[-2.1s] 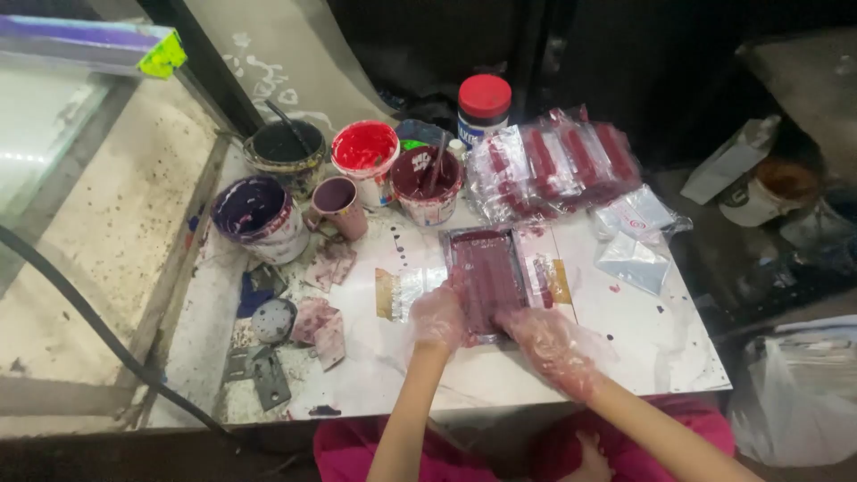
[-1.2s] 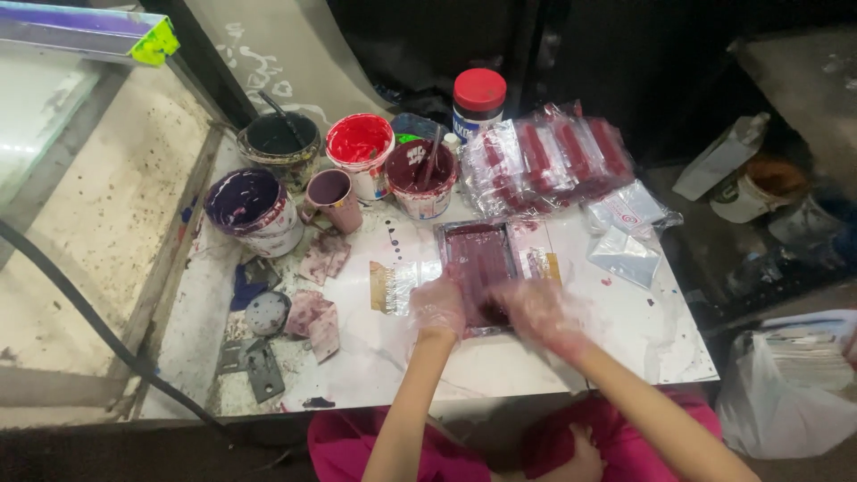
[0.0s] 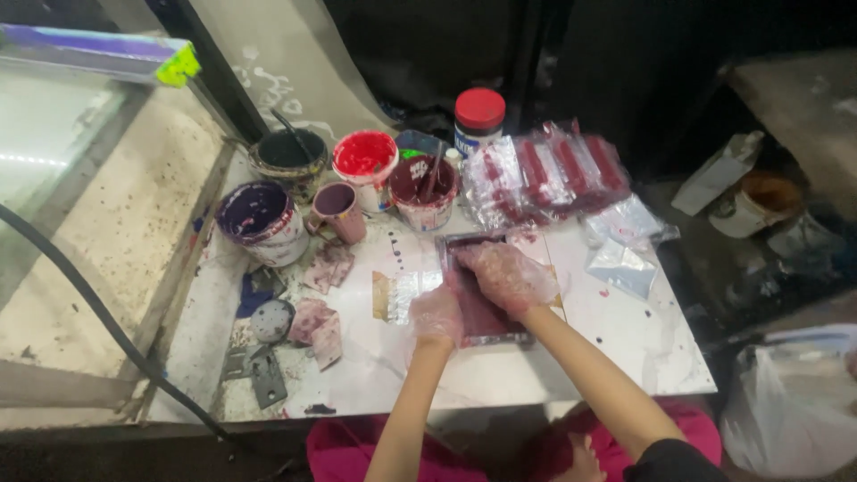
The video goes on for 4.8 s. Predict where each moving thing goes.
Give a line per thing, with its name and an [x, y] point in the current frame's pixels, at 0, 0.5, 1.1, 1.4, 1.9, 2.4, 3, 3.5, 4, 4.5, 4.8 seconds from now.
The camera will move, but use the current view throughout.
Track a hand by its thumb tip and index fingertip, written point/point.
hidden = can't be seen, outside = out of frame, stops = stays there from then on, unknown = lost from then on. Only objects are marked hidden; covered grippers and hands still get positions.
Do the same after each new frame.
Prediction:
small orange squeegee: [461, 257] [487, 289] [484, 315] [485, 300] [495, 302] [485, 252] [490, 315] [476, 278] [487, 331] stops
left hand: [452, 301]/[452, 307] [447, 299]/[450, 312] [447, 300]/[448, 312] [449, 302]/[450, 315] [447, 307]/[451, 316] [448, 307]/[452, 315] [445, 310]/[448, 314] [443, 304]/[446, 312] [453, 319]/[447, 318] [432, 311]/[434, 287] [415, 330]/[423, 295]
right hand: [463, 263]/[452, 268] [483, 294]/[480, 300] [493, 315]/[484, 314] [487, 288]/[484, 287] [505, 308]/[494, 314] [480, 260]/[478, 258] [498, 294]/[495, 296] [476, 275]/[472, 282] [484, 332]/[487, 335] [528, 321]/[528, 318] [514, 321]/[517, 317]

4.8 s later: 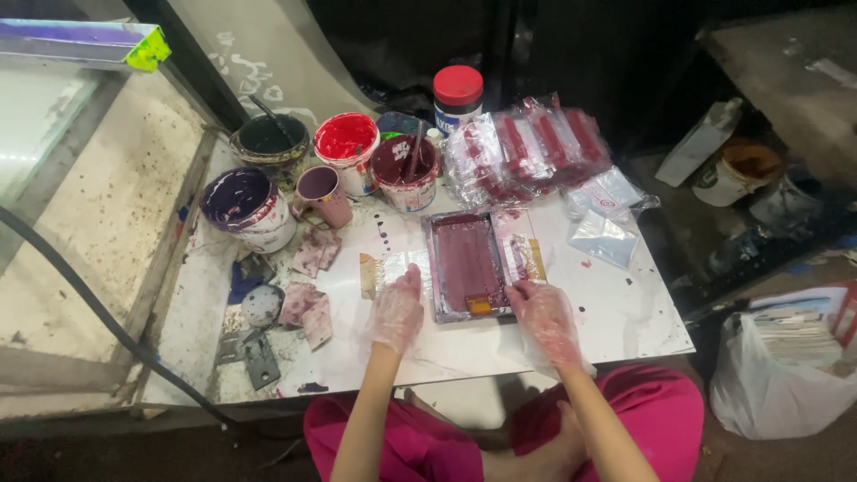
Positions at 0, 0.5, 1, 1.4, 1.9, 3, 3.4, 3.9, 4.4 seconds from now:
small screen-printing frame with maroon ink: [469, 265] [466, 265] [465, 265] [466, 262] [466, 261] [430, 269] stops
small orange squeegee: [479, 305] [479, 305] [479, 305] [479, 305] [479, 305] [479, 305] [479, 305] [479, 305] [437, 311]
left hand: [407, 304]/[414, 270] [408, 298]/[412, 266] [409, 293]/[412, 265] [409, 293]/[411, 267] [408, 293]/[411, 265] [398, 283]/[396, 303] [390, 299]/[389, 308] [389, 287]/[390, 302] [418, 325]/[387, 264]
right hand: [502, 290]/[505, 286] [506, 285]/[509, 291] [506, 284]/[507, 296] [508, 281]/[509, 291] [506, 283]/[507, 288] [463, 293]/[469, 304] [462, 293]/[466, 303] [466, 297]/[471, 306] [429, 331]/[435, 314]

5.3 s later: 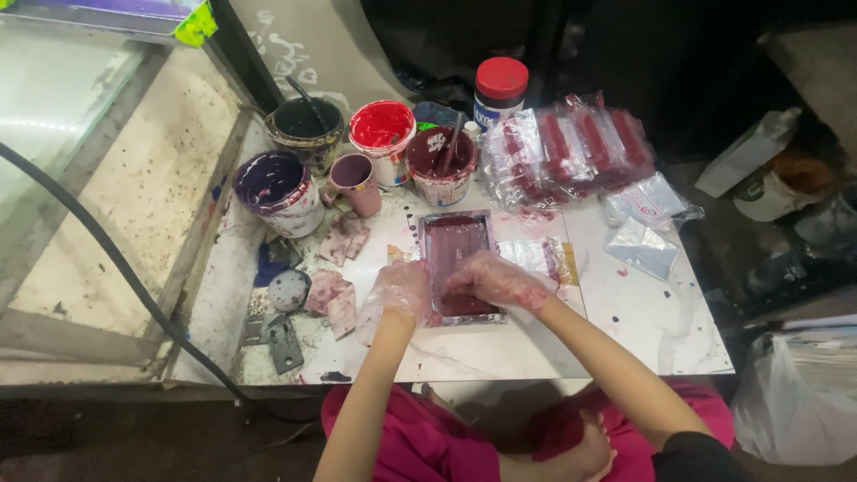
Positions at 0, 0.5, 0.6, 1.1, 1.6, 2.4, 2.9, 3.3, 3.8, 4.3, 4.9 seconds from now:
small orange squeegee: [453, 291] [486, 298] [488, 293] [462, 237] [463, 231] [462, 248] [465, 304] [456, 230] [463, 301] [459, 244] [463, 227]
right hand: [458, 291]/[441, 295] [490, 297]/[466, 307] [481, 297]/[466, 298] [463, 238]/[450, 234] [465, 235]/[455, 228] [459, 247]/[461, 253] [467, 279]/[468, 288] [455, 230]/[453, 237] [467, 301]/[459, 302] [461, 250]/[459, 255] [466, 229]/[471, 239]

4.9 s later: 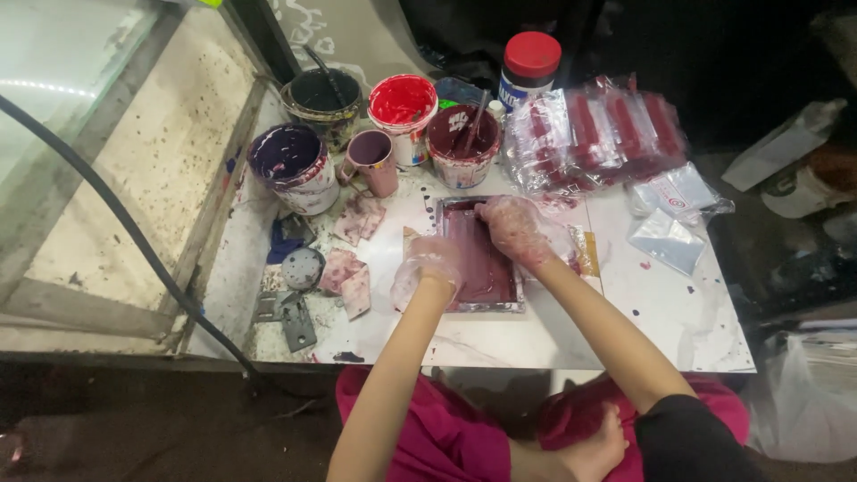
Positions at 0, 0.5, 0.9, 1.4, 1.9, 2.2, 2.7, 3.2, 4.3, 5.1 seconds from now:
small orange squeegee: [481, 214] [491, 289] [474, 224] [483, 246] [482, 299] [485, 231] [485, 289] [478, 219] [477, 300] [492, 296]
right hand: [483, 216]/[487, 227] [497, 287]/[491, 289] [476, 225]/[475, 227] [480, 245]/[482, 253] [485, 304]/[477, 300] [485, 233]/[483, 238] [496, 296]/[487, 292] [477, 224]/[474, 229] [482, 310]/[476, 308] [501, 302]/[502, 286]

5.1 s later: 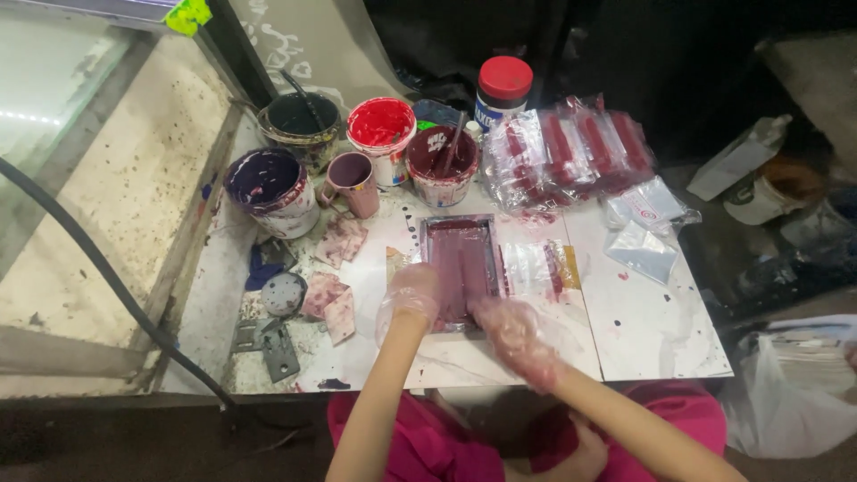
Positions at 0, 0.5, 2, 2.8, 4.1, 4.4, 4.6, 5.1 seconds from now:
small screen-printing frame with maroon ink: [461, 272] [462, 273] [461, 274] [460, 271] [449, 271] [390, 302] [382, 303] [417, 278]
small orange squeegee: [475, 311] [461, 231] [470, 323] stops
left hand: [427, 281]/[426, 286] [434, 281]/[435, 285] [412, 292]/[416, 284] [416, 287]/[418, 276] [405, 292]/[411, 299] [344, 305]/[385, 306] [365, 305]/[387, 305] [382, 285]/[371, 282]
right hand: [485, 317]/[486, 300] [458, 234]/[458, 237] [494, 316]/[497, 322] [503, 312]/[501, 327] [495, 317]/[489, 332] [440, 337]/[430, 357] [432, 343]/[426, 351] [453, 317]/[451, 329]

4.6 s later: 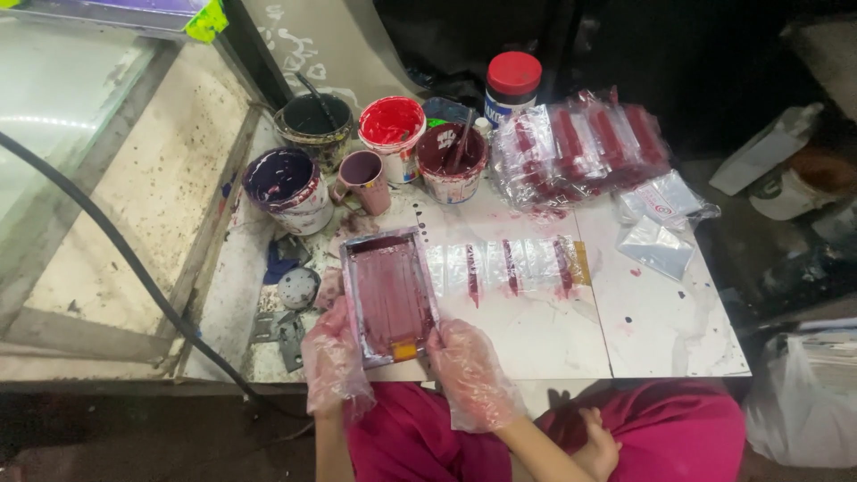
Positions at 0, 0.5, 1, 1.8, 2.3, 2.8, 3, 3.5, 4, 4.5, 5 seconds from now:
small screen-printing frame with maroon ink: [391, 296] [426, 272] stops
small orange squeegee: [404, 351] [404, 351] [404, 351] [427, 317] [428, 291] [412, 307] [438, 308] [431, 264] [426, 242] stops
left hand: [375, 297]/[397, 298] [393, 278]/[382, 276] [378, 282]/[378, 273] [408, 340]/[392, 271] [403, 338]/[389, 277] [407, 337]/[388, 280] [408, 336]/[384, 279] [399, 319]/[384, 286] [389, 291]/[387, 291] [392, 285]/[388, 288] [390, 284]/[386, 284]
right hand: [439, 335]/[435, 342] [462, 310]/[459, 322] [461, 309]/[459, 319] [423, 339]/[429, 327] [425, 293]/[418, 293] [426, 310]/[414, 315] [449, 307]/[428, 318] [438, 273]/[427, 275] [429, 242]/[422, 240] [431, 248]/[425, 244] [426, 254]/[433, 261]

